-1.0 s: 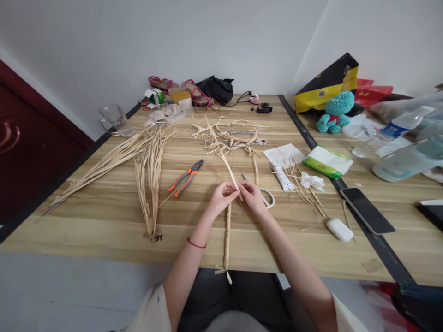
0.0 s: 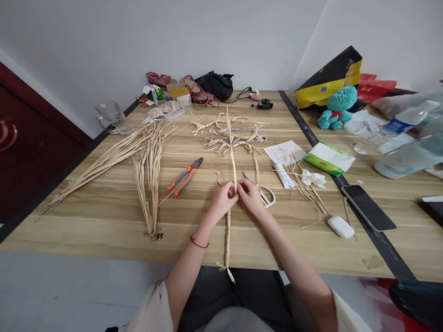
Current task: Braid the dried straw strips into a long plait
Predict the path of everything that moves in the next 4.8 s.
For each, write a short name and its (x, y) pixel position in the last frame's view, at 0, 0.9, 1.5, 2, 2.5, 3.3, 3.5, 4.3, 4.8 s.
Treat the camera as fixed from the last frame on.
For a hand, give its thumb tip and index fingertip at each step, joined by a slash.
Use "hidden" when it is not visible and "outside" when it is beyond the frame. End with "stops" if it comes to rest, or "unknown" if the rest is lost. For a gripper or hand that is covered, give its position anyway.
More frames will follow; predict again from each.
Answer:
single dried straw strip: (232, 153) (246, 151) stops

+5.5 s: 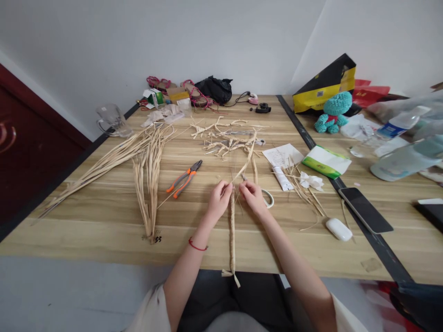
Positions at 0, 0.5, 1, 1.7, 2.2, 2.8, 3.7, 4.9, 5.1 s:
single dried straw strip: (245, 166) (229, 167) (219, 174) (220, 176) (219, 183) (221, 182) (227, 186) (232, 191) (234, 192)
left hand: (233, 186)/(233, 192) (233, 184)/(233, 183) (226, 180)/(231, 189) (223, 179)/(225, 187) (219, 177)/(223, 187) (225, 180)/(228, 187) (235, 187)/(233, 184) (237, 190)/(233, 193) (239, 192)/(233, 196)
right hand: (241, 185)/(242, 193) (238, 193)/(242, 200) (237, 198)/(241, 204) (237, 199)/(242, 206) (235, 203)/(241, 208) (233, 199)/(234, 201) (234, 193)/(237, 203) (235, 193)/(240, 201) (238, 191)/(242, 199)

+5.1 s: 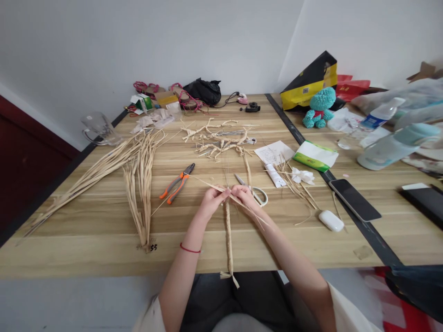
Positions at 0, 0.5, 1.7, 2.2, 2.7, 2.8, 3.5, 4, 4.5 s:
single dried straw strip: (227, 193) (225, 193) (227, 197) (215, 190) (210, 190) (209, 190) (201, 192) stops
left hand: (232, 192)/(227, 197) (230, 190)/(227, 192) (227, 186)/(228, 196) (221, 183)/(220, 197) (216, 182)/(214, 194) (213, 181)/(212, 194) (204, 184)/(200, 192) stops
right hand: (231, 192)/(236, 200) (231, 194)/(236, 201) (237, 185)/(245, 193) (257, 173)/(263, 183) (269, 172)/(273, 181) (269, 172)/(274, 181) (253, 177)/(259, 186) (261, 172)/(265, 180) (266, 171)/(269, 179)

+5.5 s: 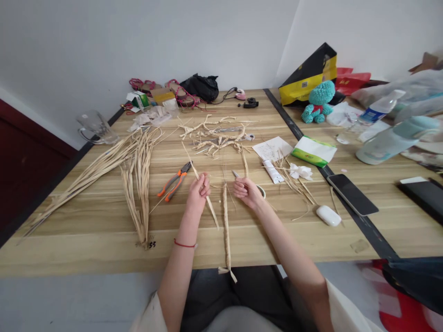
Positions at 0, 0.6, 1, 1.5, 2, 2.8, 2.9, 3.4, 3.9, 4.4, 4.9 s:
single dried straw strip: (201, 185) (199, 186) (200, 187) (205, 187) (208, 188) (201, 186) (202, 186) (207, 187) (213, 187) (218, 188) (218, 189)
left hand: (205, 176)/(208, 176) (206, 176)/(205, 181) (204, 175)/(207, 179) (210, 178)/(211, 185) (214, 180)/(215, 187) (204, 176)/(207, 181) (203, 176)/(208, 181) (208, 177)/(213, 183) (216, 181)/(223, 183) (223, 184)/(228, 188) (224, 185)/(227, 187)
right hand: (237, 180)/(246, 186) (241, 183)/(251, 188) (249, 176)/(257, 183) (250, 176)/(257, 183) (232, 188)/(241, 192) (249, 177)/(256, 185) (250, 176)/(257, 184) (239, 182)/(242, 187) (237, 188)/(242, 191) (227, 188)/(235, 192) (226, 187)/(233, 190)

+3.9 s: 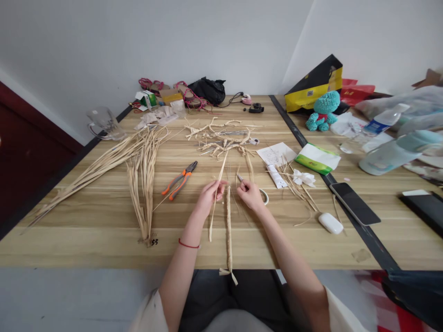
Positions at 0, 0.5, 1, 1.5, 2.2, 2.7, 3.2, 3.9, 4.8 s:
single dried straw strip: (217, 188) (222, 189) (223, 190) (222, 189) (227, 190) stops
left hand: (222, 182)/(227, 184) (228, 185)/(232, 189) (228, 186)/(231, 189) (230, 187)/(228, 192) (235, 191)/(233, 195) (232, 189)/(231, 192) (231, 189)/(231, 192) (230, 188)/(229, 194) (229, 190)/(229, 196)
right hand: (240, 191)/(246, 193) (232, 190)/(239, 194) (231, 188)/(237, 192) (228, 194)/(231, 192) (233, 185)/(235, 188) (233, 184)/(236, 189) (233, 185)/(233, 186) (231, 186)/(232, 189) (230, 188)/(230, 188)

